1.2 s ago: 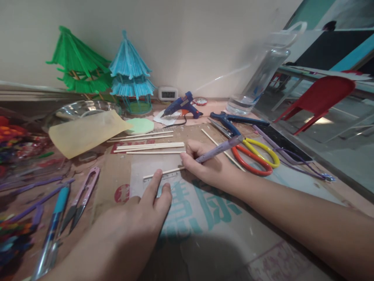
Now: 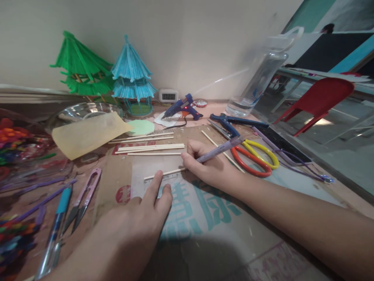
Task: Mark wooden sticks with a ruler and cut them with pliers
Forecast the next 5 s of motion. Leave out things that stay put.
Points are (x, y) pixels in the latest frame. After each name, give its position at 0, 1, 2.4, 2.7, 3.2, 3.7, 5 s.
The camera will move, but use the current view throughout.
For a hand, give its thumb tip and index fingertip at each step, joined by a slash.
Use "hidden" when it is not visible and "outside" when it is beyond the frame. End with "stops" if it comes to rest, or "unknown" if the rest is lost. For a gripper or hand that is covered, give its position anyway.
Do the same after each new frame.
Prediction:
purple pen: (217, 151) (226, 160) (217, 139) (211, 146) (209, 149) (218, 146) (223, 146)
thin wooden stick: (222, 151) (222, 151) (219, 152) (199, 130) (193, 135) (198, 139) (203, 143)
right hand: (182, 155)/(194, 163) (188, 159)/(189, 163) (214, 144)/(212, 144) (204, 132)/(195, 132) (205, 134)/(194, 135) (214, 135)/(201, 139) (221, 137)/(206, 141)

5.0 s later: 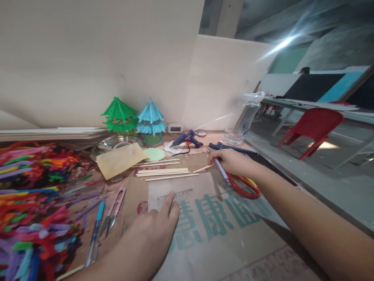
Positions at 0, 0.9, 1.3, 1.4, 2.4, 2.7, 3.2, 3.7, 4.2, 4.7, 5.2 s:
purple pen: (222, 171) (227, 160) (240, 162) (239, 160) (233, 175) (222, 169) (226, 175) (201, 203) (199, 201) (198, 203) (202, 208)
thin wooden stick: (206, 168) (205, 150) (202, 159) (199, 163) (185, 178) (186, 170) (171, 182) (166, 182) (167, 181) (171, 187) (175, 192)
right hand: (220, 163)/(208, 166) (204, 151)/(204, 155) (199, 151)/(203, 156) (202, 150)/(202, 154) (190, 167)/(192, 169) (189, 168)/(191, 166) (196, 163)/(193, 167) (182, 185)/(178, 183) (179, 185)/(179, 185) (181, 186)/(180, 187) (180, 192)/(177, 190)

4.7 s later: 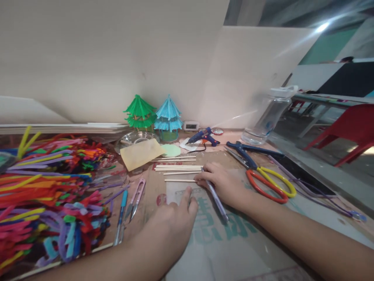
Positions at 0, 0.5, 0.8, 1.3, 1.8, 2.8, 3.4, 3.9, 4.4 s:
purple pen: (216, 199) (221, 205) (222, 206) (221, 208) stops
thin wooden stick: (188, 181) (192, 187) stops
left hand: (174, 215)/(191, 200) (176, 215)/(192, 201) (178, 216)/(193, 202) (186, 217)/(194, 201) (185, 215)/(194, 201) (187, 218)/(194, 202) (188, 216)/(193, 201) (187, 215)/(192, 201) (183, 214)/(193, 201)
right hand: (198, 181)/(196, 182) (197, 186)/(193, 185) (199, 187)/(196, 189) (197, 189)/(191, 190) stops

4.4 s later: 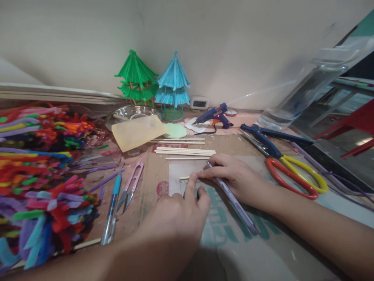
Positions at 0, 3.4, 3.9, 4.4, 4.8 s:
purple pen: (233, 201) (263, 160) stops
thin wooden stick: (198, 176) (208, 172) stops
left hand: (186, 205)/(198, 190) (165, 204)/(193, 183) (163, 205)/(191, 183) (163, 204)/(189, 183) (164, 208)/(190, 185)
right hand: (203, 178)/(196, 179) (221, 160)/(234, 166) stops

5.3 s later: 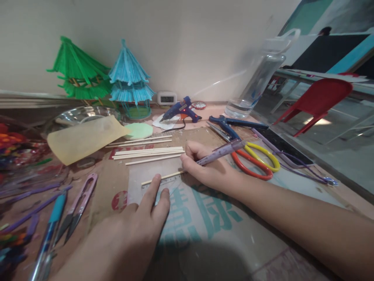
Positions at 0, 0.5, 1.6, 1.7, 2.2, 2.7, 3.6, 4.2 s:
purple pen: (220, 153) (219, 153) (216, 153) (217, 153) (212, 157) (217, 146) (225, 127) hidden
pale yellow sheet: (87, 139) (87, 139) (87, 139) (87, 139) (87, 139) (84, 134) (83, 171) outside
left hand: (126, 225)/(162, 199) (127, 224)/(163, 198) (120, 224)/(161, 199) (120, 224)/(161, 199) (123, 222)/(161, 194) (93, 170)/(94, 152) (23, 218)/(51, 201) unknown
right hand: (182, 158)/(194, 164) (182, 159)/(193, 164) (181, 159)/(194, 164) (181, 159)/(194, 164) (181, 145)/(181, 147) unknown

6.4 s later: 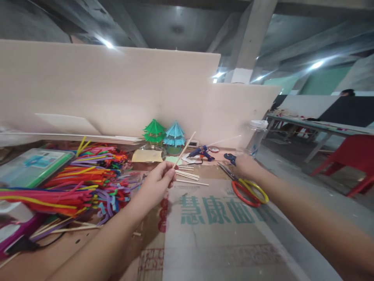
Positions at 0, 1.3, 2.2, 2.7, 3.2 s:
thin wooden stick: (182, 153) (202, 164) (219, 190) (221, 194) (229, 218)
dark blue cutting pliers: (233, 159) (217, 189) (218, 194) (223, 197) (230, 206)
left hand: (175, 170)/(176, 173) (187, 179)/(191, 183) (193, 192)/(204, 194) (194, 195)/(206, 198) (195, 203)/(210, 211)
right hand: (226, 163)/(229, 158) (213, 193)/(212, 180) (223, 196)/(216, 183) (230, 197)/(222, 183) (234, 197)/(224, 184)

